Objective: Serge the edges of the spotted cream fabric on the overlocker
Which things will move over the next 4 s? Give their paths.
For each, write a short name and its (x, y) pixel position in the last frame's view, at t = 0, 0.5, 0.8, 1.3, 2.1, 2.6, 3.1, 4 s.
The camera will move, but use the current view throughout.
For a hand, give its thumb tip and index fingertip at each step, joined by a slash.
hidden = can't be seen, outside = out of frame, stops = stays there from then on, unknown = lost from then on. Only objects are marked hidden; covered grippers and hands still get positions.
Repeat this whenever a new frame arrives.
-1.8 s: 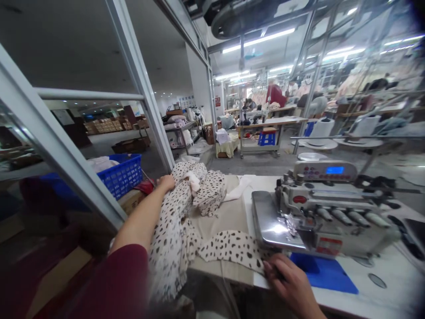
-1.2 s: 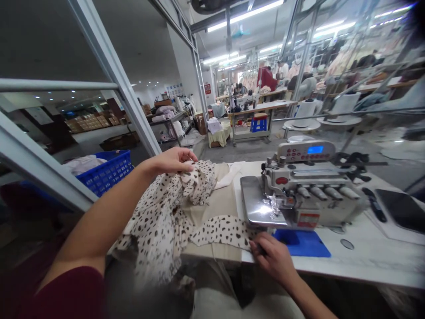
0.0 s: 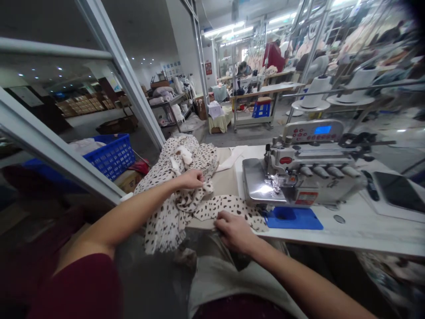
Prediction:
spotted cream fabric strip: (230, 206) (233, 209) (237, 210) (247, 221) (253, 217) (257, 216) (263, 218) (266, 213)
spotted cream fabric strip: (198, 193) (203, 193) (217, 188) (207, 195) (213, 195) (221, 192) (227, 193) (226, 194)
black thread snips: hidden (214, 223) (260, 214) (274, 207) (283, 210) (292, 211) hidden hidden
left hand: (199, 187)/(202, 186) (211, 181)/(208, 182) (243, 179)/(250, 173) (260, 205)/(256, 205) (260, 204)/(260, 202) (273, 198)/(273, 192) (278, 202)/(283, 203) (280, 200)/(279, 202)
right hand: (223, 232)/(217, 227) (216, 224)/(211, 224) (246, 206)/(246, 208) (259, 203)/(260, 208) (268, 207)/(263, 207) (277, 205)/(274, 209) unknown

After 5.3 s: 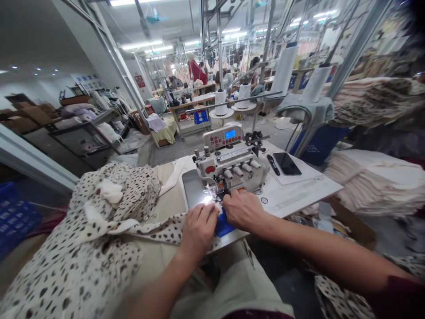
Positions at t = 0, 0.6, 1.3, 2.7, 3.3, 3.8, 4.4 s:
spotted cream fabric strip: (163, 229) (164, 228) (158, 224) (191, 232) (175, 251) (167, 236) (164, 246)
black thread snips: hidden hidden hidden (218, 232) (207, 237) hidden hidden
left hand: (214, 219)/(219, 210) (213, 215)/(218, 202) (206, 193)/(206, 197) (178, 217)/(186, 209) (148, 266)/(155, 257) (144, 242)/(146, 245) (91, 235)/(88, 239)
right hand: (226, 204)/(230, 204) (224, 198)/(229, 201) (237, 211)/(235, 220) (214, 237)/(214, 224) (211, 239)/(203, 226) (210, 240)/(206, 240) (206, 240)/(201, 235)

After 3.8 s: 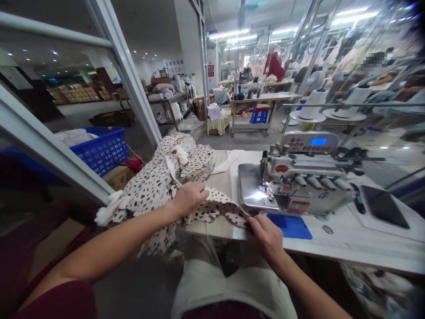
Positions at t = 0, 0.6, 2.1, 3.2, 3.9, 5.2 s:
spotted cream fabric strip: (218, 204) (210, 211) (222, 210) (211, 208) (205, 211) (199, 205)
spotted cream fabric strip: hidden hidden (322, 226) (341, 220) (334, 220) (265, 213)
black thread snips: hidden hidden (366, 211) (298, 227) (267, 221) (314, 228)
left hand: (201, 199)/(201, 201) (171, 176)/(168, 178) (297, 241)/(292, 233) (249, 230)/(259, 221) (247, 215)/(240, 218) (198, 181)/(191, 183)
right hand: (253, 228)/(248, 226) (247, 227)/(243, 220) (359, 217)/(352, 207) (284, 225)/(280, 226) (258, 224)/(255, 224) (307, 227)/(302, 218)

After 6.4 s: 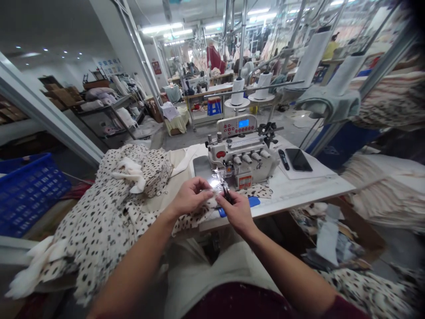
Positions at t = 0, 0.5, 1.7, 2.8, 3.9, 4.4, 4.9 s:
spotted cream fabric strip: (185, 222) (196, 216) (174, 209) (179, 209) (167, 213) (207, 195) (176, 224)
spotted cream fabric strip: (251, 191) (254, 189) (231, 192) (259, 185) (249, 189) (253, 190) (260, 191)
black thread snips: (227, 195) (231, 196) hidden hidden hidden (233, 204) hidden
left hand: (214, 193)/(209, 190) (221, 188)/(214, 187) (222, 194)/(227, 191) (221, 194)/(226, 183) (225, 191)/(214, 179) (203, 190)/(197, 183) (234, 204)/(241, 200)
right hand: (217, 196)/(218, 200) (222, 194)/(221, 197) (232, 185)/(237, 191) (229, 181)/(234, 187) (243, 193)/(238, 194) (227, 201)/(225, 203) unknown

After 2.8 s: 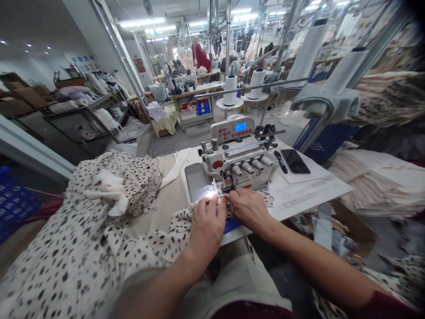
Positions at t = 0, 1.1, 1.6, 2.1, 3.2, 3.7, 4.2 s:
spotted cream fabric strip: (171, 236) (156, 244) (204, 213) (168, 258) (197, 264) (189, 277) (185, 270)
spotted cream fabric strip: (263, 198) (251, 202) (256, 204) (264, 205) (256, 222) (221, 217) (195, 197)
black thread snips: hidden hidden (236, 225) hidden (244, 219) (251, 227) (240, 270)
left hand: (220, 212)/(226, 198) (224, 207)/(210, 193) (199, 209)/(191, 199) (237, 222)/(244, 217) (209, 222)/(211, 206) (191, 196)/(196, 179) (187, 160)/(185, 156)
right hand: (228, 195)/(234, 201) (244, 208)/(239, 208) (229, 223)/(227, 224) unknown

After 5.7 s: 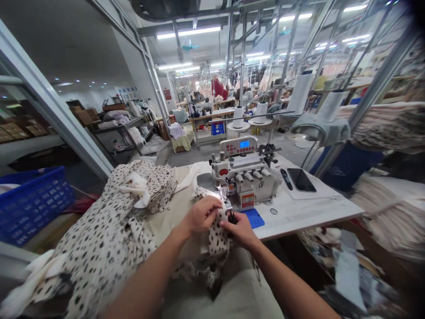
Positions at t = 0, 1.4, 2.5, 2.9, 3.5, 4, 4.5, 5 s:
spotted cream fabric strip: (216, 239) (227, 234) (223, 241) (225, 241) (222, 219) (219, 203) (220, 207) (221, 209)
black thread snips: (232, 217) (238, 214) (239, 215) (238, 214) (239, 214) (238, 216) (235, 226) (235, 221)
left hand: (215, 210)/(223, 208) (224, 213)/(227, 204) (230, 220)/(233, 212) (230, 220)/(233, 212) (230, 221)/(233, 213) (227, 221)/(232, 211) (167, 238)/(162, 236) (203, 291)/(212, 288)
right hand: (222, 223)/(223, 223) (229, 215)/(224, 217) (230, 214)/(225, 217) (231, 213)/(226, 217) (231, 214)/(226, 218) (227, 217)/(225, 218) (226, 231)/(221, 230) (225, 224)/(224, 225)

